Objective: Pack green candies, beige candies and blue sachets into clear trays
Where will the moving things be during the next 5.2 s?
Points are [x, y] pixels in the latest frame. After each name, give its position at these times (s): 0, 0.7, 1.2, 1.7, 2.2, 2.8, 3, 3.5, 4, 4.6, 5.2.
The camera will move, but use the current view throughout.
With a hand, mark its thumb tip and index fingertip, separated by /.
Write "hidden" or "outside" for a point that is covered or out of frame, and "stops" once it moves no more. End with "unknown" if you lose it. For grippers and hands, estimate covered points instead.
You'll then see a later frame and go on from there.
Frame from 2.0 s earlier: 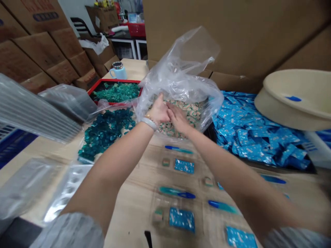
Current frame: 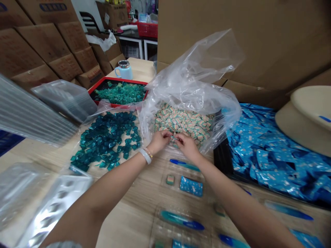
stack of beige and green candies: [173, 138] [174, 142] [175, 139] [179, 136] [178, 143] [179, 148] [179, 146] [178, 143] [178, 145] [179, 146] [180, 143]
left hand: [170, 138]/[173, 136] [174, 143]/[178, 143] [174, 138]/[175, 137] [176, 135]/[178, 134] [176, 145]/[179, 146] [177, 149]/[181, 149] [172, 140]/[173, 142] [177, 144]/[179, 142] [177, 145]/[178, 146] [177, 145]/[180, 146] [181, 146]/[181, 143]
right hand: [177, 141]/[174, 139] [178, 145]/[174, 142] [177, 141]/[177, 138] [181, 136]/[180, 133] [184, 149]/[180, 147] [182, 150]/[179, 148] [185, 150]/[181, 149] [186, 153]/[180, 151] [184, 152]/[179, 150] [183, 151]/[181, 151] [180, 146]/[181, 143]

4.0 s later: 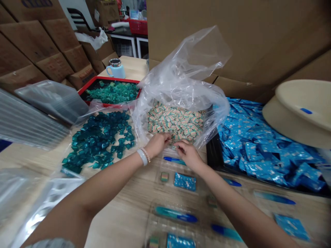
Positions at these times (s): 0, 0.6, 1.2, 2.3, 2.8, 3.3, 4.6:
left hand: [170, 142]/[171, 143] [170, 142]/[173, 143] [173, 143]/[174, 140] [171, 141]/[172, 135] [172, 141]/[173, 133] [170, 142]/[173, 140] [174, 147]/[178, 146]
right hand: [177, 148]/[172, 147] [176, 148]/[174, 147] [173, 143]/[174, 140] [174, 141]/[174, 143] [173, 138]/[174, 138] [173, 142]/[171, 139] [176, 146]/[172, 144]

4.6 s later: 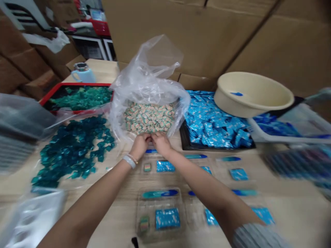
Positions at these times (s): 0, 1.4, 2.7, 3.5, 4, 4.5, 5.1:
stack of beige and green candies: [151, 138] [154, 134] [152, 136] [178, 152] [199, 221] stops
left hand: [152, 140]/[155, 139] [152, 135]/[149, 131] [151, 137]/[150, 134] [180, 156]/[180, 157] [205, 244]/[205, 230] [206, 247]/[205, 230] [208, 240]/[206, 226]
right hand: [154, 139]/[151, 138] [154, 137]/[154, 132] [153, 138]/[152, 137] [180, 159]/[183, 154] [208, 231]/[206, 234] [216, 230]/[214, 236] [209, 219]/[211, 229]

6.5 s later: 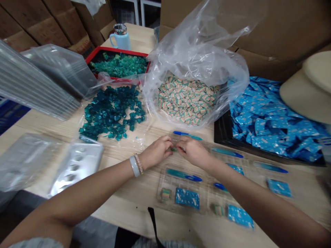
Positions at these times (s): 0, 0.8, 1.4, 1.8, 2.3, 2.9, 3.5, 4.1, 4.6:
left hand: [173, 153]/[174, 151] [176, 148]/[174, 148] [177, 154]/[177, 153] [173, 155]/[173, 154] [176, 156]/[174, 156] [170, 166]/[171, 162] [168, 201]/[168, 200] [163, 205]/[167, 202] [166, 211]/[171, 206]
right hand: [178, 148]/[177, 152] [188, 144]/[185, 146] [187, 146]/[184, 147] [179, 153]/[178, 155] [180, 151]/[179, 155] [198, 139]/[193, 136] [180, 209]/[173, 203] [167, 214]/[166, 205] [178, 214]/[174, 207]

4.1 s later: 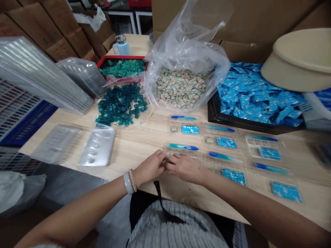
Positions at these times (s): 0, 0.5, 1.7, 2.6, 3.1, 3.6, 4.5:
stack of beige and green candies: hidden hidden hidden hidden [166, 90] [171, 92] [175, 96]
left hand: [165, 166]/[168, 164] [167, 169]/[172, 167] [176, 65]/[185, 78] [162, 96]/[164, 96] [163, 92]/[165, 93] [170, 96]/[173, 95] [174, 97]/[174, 97]
right hand: [169, 173]/[168, 169] [177, 171]/[174, 169] [184, 68]/[177, 66] [167, 95]/[166, 95] [170, 92]/[168, 92] [175, 95]/[171, 94] [180, 97]/[178, 98]

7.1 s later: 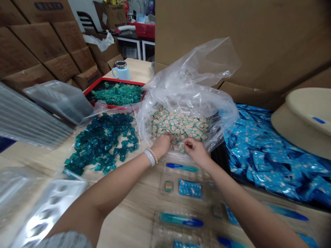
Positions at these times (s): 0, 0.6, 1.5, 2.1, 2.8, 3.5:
stack of beige and green candies: [173, 140] [174, 139] [175, 145] [174, 143] [180, 135] [247, 210]
left hand: [172, 143]/[173, 143] [173, 137]/[174, 139] [172, 146]/[175, 147] [172, 145]/[175, 146] [180, 140]/[181, 139] [235, 212]/[232, 207]
right hand: [183, 146]/[182, 144] [180, 142]/[179, 139] [180, 148]/[175, 145] [177, 147]/[175, 144] [182, 135]/[179, 132] [264, 222]/[257, 218]

